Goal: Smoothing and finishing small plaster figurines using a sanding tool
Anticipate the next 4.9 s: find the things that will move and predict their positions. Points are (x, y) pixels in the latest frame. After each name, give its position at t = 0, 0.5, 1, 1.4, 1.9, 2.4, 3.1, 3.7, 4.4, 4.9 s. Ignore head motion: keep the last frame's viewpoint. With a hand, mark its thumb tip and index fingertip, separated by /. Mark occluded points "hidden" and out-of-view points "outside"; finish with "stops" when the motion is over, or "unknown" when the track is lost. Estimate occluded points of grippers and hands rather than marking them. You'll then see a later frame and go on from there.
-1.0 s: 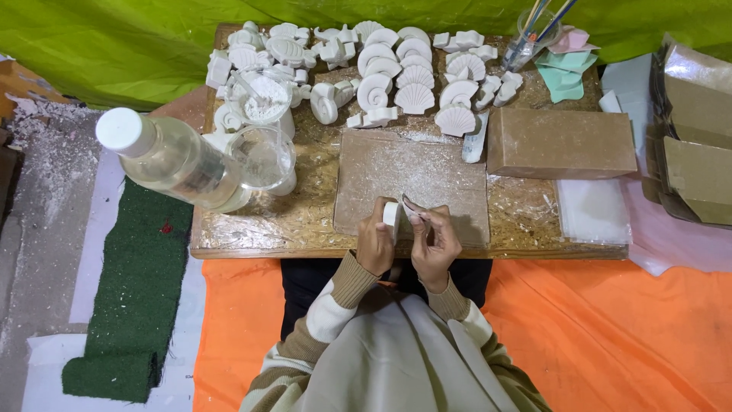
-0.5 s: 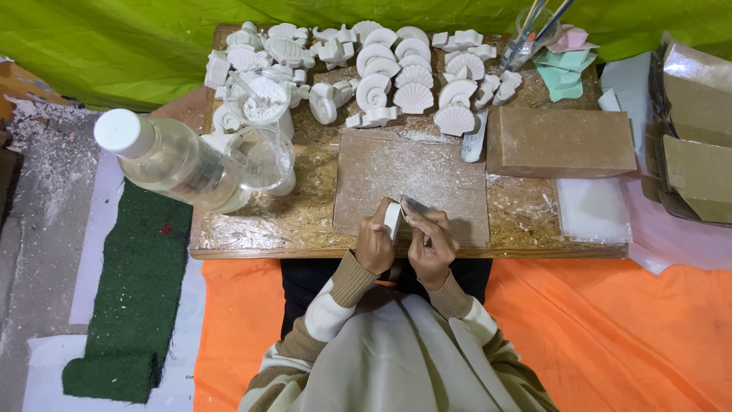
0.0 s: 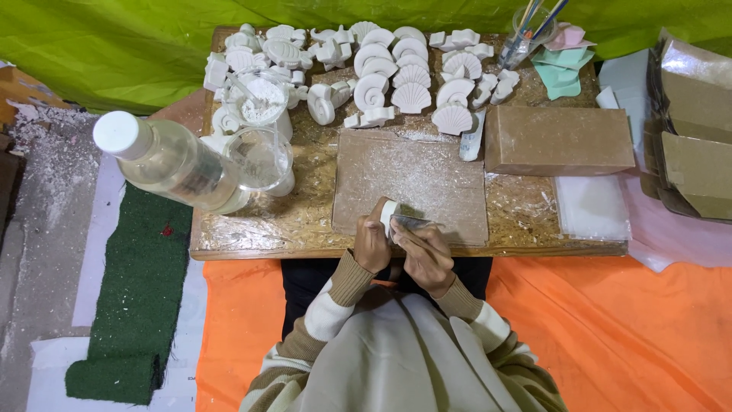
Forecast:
gray sandpaper piece: (411, 222) (409, 216) (410, 206) (409, 205) (408, 206) (409, 208) (407, 220) (418, 197) (409, 210) (408, 213)
left hand: (365, 218)/(403, 217) (374, 211)/(400, 229) (373, 213)/(400, 218) (368, 212)/(401, 211) (368, 215)/(399, 211) (368, 212)/(399, 209) (371, 213)/(396, 206) (373, 216)/(400, 209) (374, 216)/(398, 206) (385, 217)/(399, 196)
right hand: (400, 232)/(390, 233) (404, 229)/(395, 229) (407, 213)/(400, 214) (408, 213)/(400, 214) (405, 212)/(398, 215) (406, 214)/(401, 217) (400, 225)/(395, 229) (421, 208)/(424, 207) (411, 217)/(412, 219) (408, 221)/(406, 226)

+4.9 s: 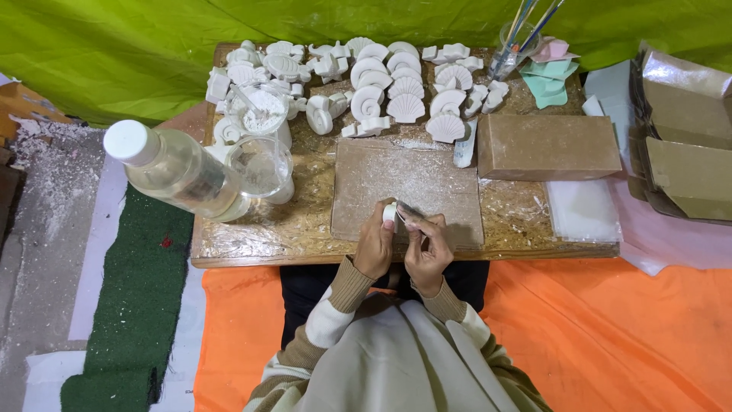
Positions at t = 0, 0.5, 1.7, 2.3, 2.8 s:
left hand: (388, 216)/(400, 197) (393, 222)/(403, 199) (402, 230)/(400, 201) (398, 230)/(397, 200) (396, 227)/(394, 199)
right hand: (410, 220)/(408, 225) (418, 216)/(412, 222) (413, 218)/(410, 216) (410, 233)/(405, 231) (407, 235)/(407, 228)

